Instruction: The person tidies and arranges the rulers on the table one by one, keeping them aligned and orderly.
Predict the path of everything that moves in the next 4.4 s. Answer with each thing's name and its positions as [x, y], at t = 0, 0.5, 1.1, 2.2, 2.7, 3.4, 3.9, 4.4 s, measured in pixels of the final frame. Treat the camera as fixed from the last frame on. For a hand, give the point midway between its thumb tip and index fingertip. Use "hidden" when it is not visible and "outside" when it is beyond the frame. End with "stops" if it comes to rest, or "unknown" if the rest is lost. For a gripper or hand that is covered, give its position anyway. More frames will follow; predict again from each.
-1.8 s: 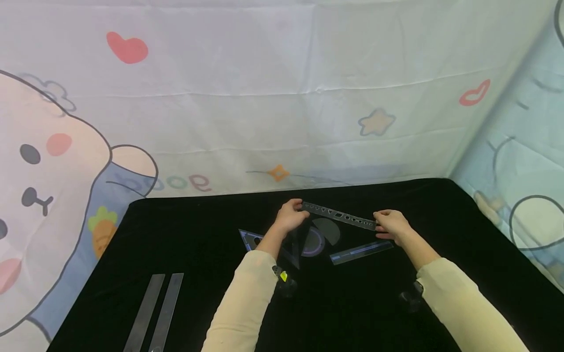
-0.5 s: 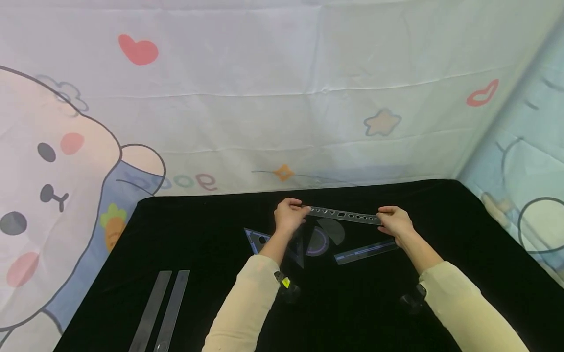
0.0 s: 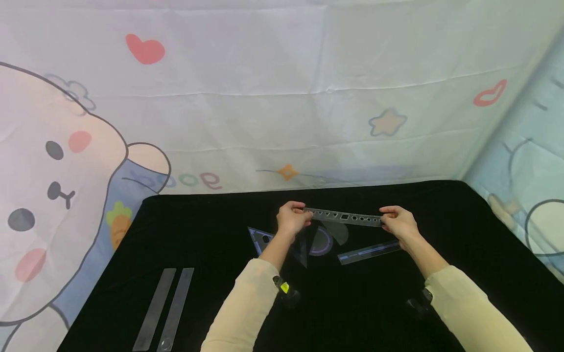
clear stencil ruler with shape cutouts: [344, 217] [340, 222] [339, 229] [323, 252] [314, 256] [301, 262] [290, 264] [276, 271]
left hand: [305, 207] [303, 213] [306, 228] [301, 265] [296, 273] [289, 281] [280, 285] [266, 292]
right hand: [374, 212] [371, 212] [366, 211] [342, 209] [328, 208] [312, 218] [300, 222] [286, 227]

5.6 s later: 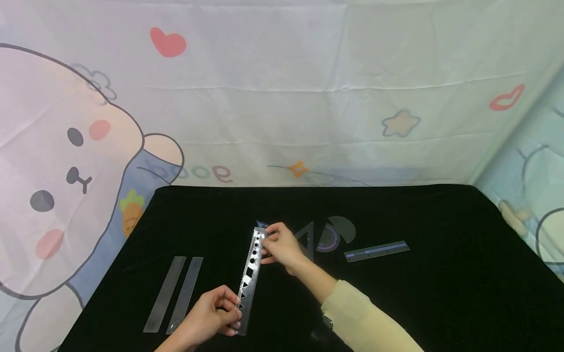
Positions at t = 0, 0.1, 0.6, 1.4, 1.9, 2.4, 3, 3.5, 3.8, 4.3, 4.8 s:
clear stencil ruler with shape cutouts: [251, 277] [247, 279] [235, 282] [221, 284] [216, 286] [211, 285] stops
left hand: [242, 299] [239, 301] [226, 305] [211, 308] [204, 308] [202, 307] stops
right hand: [263, 233] [260, 234] [249, 238] [238, 240] [232, 241] [228, 241] stops

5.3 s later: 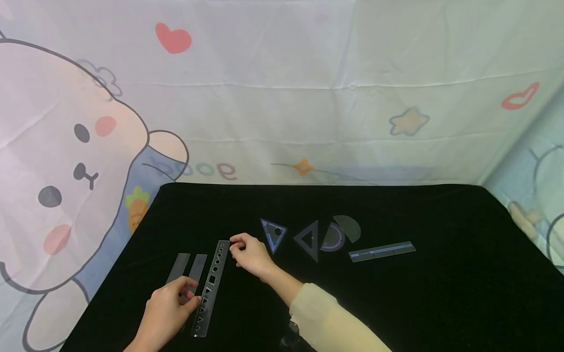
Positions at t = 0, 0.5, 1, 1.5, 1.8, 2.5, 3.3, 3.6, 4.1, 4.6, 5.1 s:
left hand: [202, 286] [209, 272] [222, 265] [222, 266] [223, 271] [224, 269] [248, 253] [264, 249] [289, 244] [312, 241] [328, 240]
right hand: [233, 240] [243, 236] [258, 231] [260, 231] [261, 233] [281, 239] [321, 239] [330, 236] [350, 224] [367, 220] [383, 221]

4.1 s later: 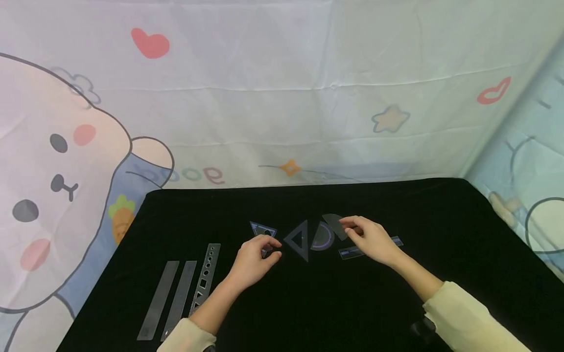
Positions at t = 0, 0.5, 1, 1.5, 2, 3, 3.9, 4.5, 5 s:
clear ruler with blue stripe: [371, 247] [371, 247] [371, 247] [371, 247] [371, 247] [371, 247] [367, 243] [364, 251] [357, 257]
left hand: [279, 245] [301, 241] [317, 239] [327, 240] [332, 239] [332, 239] [331, 243] [338, 251] [342, 259]
right hand: [338, 223] [355, 218] [371, 218] [387, 216] [393, 219] [392, 224] [385, 217] [375, 217] [362, 219]

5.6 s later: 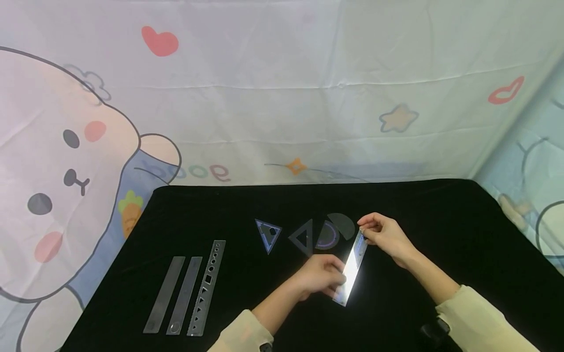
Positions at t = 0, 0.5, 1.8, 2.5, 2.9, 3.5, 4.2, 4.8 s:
clear ruler with blue stripe: [352, 264] [339, 265] [305, 271] [281, 275] [268, 278] [250, 282] [234, 289] [228, 292]
left hand: [341, 271] [329, 269] [297, 276] [276, 280] [264, 283] [247, 286] [232, 292] [223, 297]
right hand: [353, 223] [344, 223] [306, 237] [285, 239] [274, 241] [258, 244] [245, 250] [237, 254]

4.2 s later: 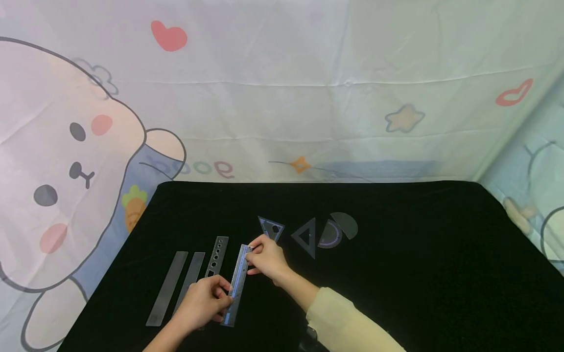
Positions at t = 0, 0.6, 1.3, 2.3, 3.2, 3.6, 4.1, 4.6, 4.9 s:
left hand: [234, 288] [226, 292] [226, 291] [225, 291] [226, 290] [225, 281] [231, 265] [239, 242] [243, 231]
right hand: [248, 247] [240, 251] [240, 252] [238, 251] [238, 251] [238, 250] [241, 242] [254, 227] [263, 220]

